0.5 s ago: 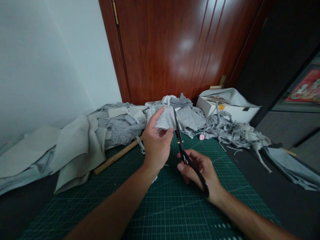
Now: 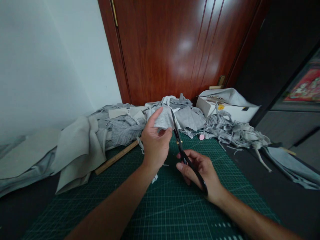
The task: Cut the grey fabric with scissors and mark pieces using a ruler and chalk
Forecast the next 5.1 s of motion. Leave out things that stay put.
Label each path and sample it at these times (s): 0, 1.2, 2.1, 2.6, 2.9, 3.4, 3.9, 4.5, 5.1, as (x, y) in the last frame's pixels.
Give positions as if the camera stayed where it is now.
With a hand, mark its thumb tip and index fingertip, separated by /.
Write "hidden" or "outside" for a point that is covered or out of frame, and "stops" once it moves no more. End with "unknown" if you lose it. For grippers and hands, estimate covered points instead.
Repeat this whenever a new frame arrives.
small grey fabric piece: (166, 120) (164, 122) (169, 125) (169, 126) (170, 126) (170, 135) (167, 135) (167, 136) (161, 142)
left hand: (174, 128)/(163, 108) (173, 128)/(163, 109) (177, 131)/(167, 112) (177, 132)/(168, 113) (178, 133)/(168, 113) (168, 123)/(164, 117) (167, 133)/(165, 117) (157, 119)/(157, 127) (159, 129)/(164, 125)
right hand: (173, 168)/(178, 160) (171, 168)/(177, 160) (172, 166)/(177, 160) (172, 166)/(178, 159) (172, 165)/(179, 158) (173, 162)/(178, 160) (170, 167)/(177, 161) (172, 166)/(179, 159) (174, 178)/(177, 167)

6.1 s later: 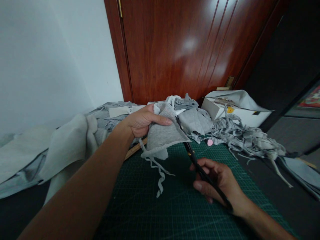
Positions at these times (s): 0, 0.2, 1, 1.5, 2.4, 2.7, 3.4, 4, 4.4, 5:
small grey fabric piece: (164, 133) (163, 133) (162, 139) (162, 141) (162, 141) (162, 142) (163, 137) (162, 139) (161, 142) (161, 142)
left hand: (174, 126)/(177, 112) (174, 126)/(177, 112) (175, 133)/(180, 117) (175, 136)/(180, 120) (176, 137)/(182, 120) (176, 137)/(182, 119) (175, 125)/(180, 112) (173, 130)/(178, 113) (175, 134)/(179, 115) (176, 134)/(180, 115)

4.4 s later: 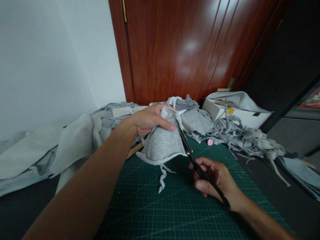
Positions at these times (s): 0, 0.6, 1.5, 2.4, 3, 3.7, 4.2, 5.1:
black tailor's scissors: (193, 160) (193, 159) (194, 160) (192, 161) (192, 161) (192, 161) (194, 157) (201, 150)
small grey fabric piece: (163, 139) (163, 140) (166, 138) (159, 142) (160, 145) (160, 147) (166, 142) (169, 129)
left hand: (176, 132)/(180, 115) (177, 133)/(181, 115) (173, 117)/(178, 108) (172, 128)/(174, 109) (174, 133)/(175, 113) (175, 135)/(177, 115) (170, 134)/(175, 116) (170, 109)/(165, 103)
right hand: (192, 189)/(191, 172) (190, 186)/(190, 172) (188, 187)/(192, 172) (187, 191)/(191, 174) (189, 189)/(191, 172) (186, 187)/(191, 174) (189, 183)/(193, 170) (195, 172)/(198, 162)

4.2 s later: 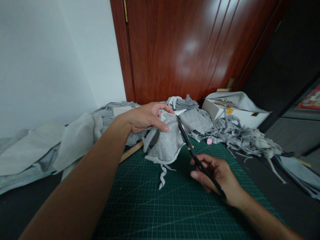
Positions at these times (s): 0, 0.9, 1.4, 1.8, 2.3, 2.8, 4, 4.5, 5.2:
black tailor's scissors: (194, 155) (200, 148) (199, 149) (198, 150) (197, 152) stops
small grey fabric piece: (166, 140) (170, 128) (168, 134) (168, 128) (170, 132) (171, 130) (172, 131) (173, 132) (171, 135)
left hand: (171, 132)/(175, 115) (170, 108)/(165, 102) (181, 113)/(174, 107) (177, 115)/(177, 110) (179, 104)/(179, 105) (181, 103)/(177, 105) (183, 104)/(179, 108) (183, 105)/(180, 107) (186, 121)/(182, 108)
right hand: (188, 179)/(192, 167) (194, 169)/(197, 160) (192, 169)/(195, 161) (193, 171)/(195, 162) (191, 175)/(194, 163) (193, 179)/(194, 165) (191, 178)/(194, 165) (189, 175)/(193, 165) (193, 179)/(194, 165)

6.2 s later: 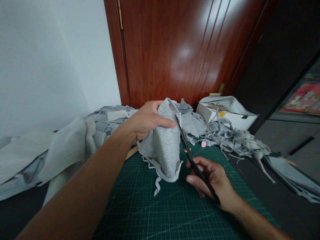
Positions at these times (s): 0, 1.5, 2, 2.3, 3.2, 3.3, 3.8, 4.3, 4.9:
small grey fabric piece: (164, 141) (161, 141) (159, 146) (159, 148) (159, 152) (160, 152) (158, 146) (157, 142) (160, 138)
left hand: (178, 128)/(175, 114) (177, 125)/(174, 118) (176, 127)/(173, 120) (176, 129)/(173, 124) (179, 134)/(176, 128) (179, 135)/(177, 128) (171, 118)/(167, 116) (175, 119)/(168, 110) (178, 112)/(176, 113)

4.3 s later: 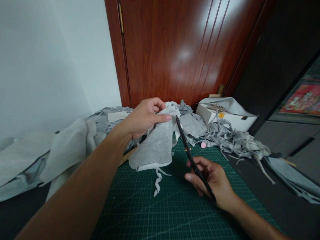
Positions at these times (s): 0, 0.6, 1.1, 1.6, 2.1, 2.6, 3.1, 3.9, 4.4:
small grey fabric piece: (157, 143) (160, 139) (161, 142) (160, 146) (161, 147) (162, 149) (161, 151) (166, 141) (164, 147)
left hand: (175, 120)/(167, 112) (178, 113)/(175, 114) (178, 120)/(174, 109) (180, 126)/(176, 113) (180, 126)/(176, 113) (182, 130)/(177, 115) (183, 131)/(178, 116) (174, 113)/(172, 113) (175, 113)/(172, 113)

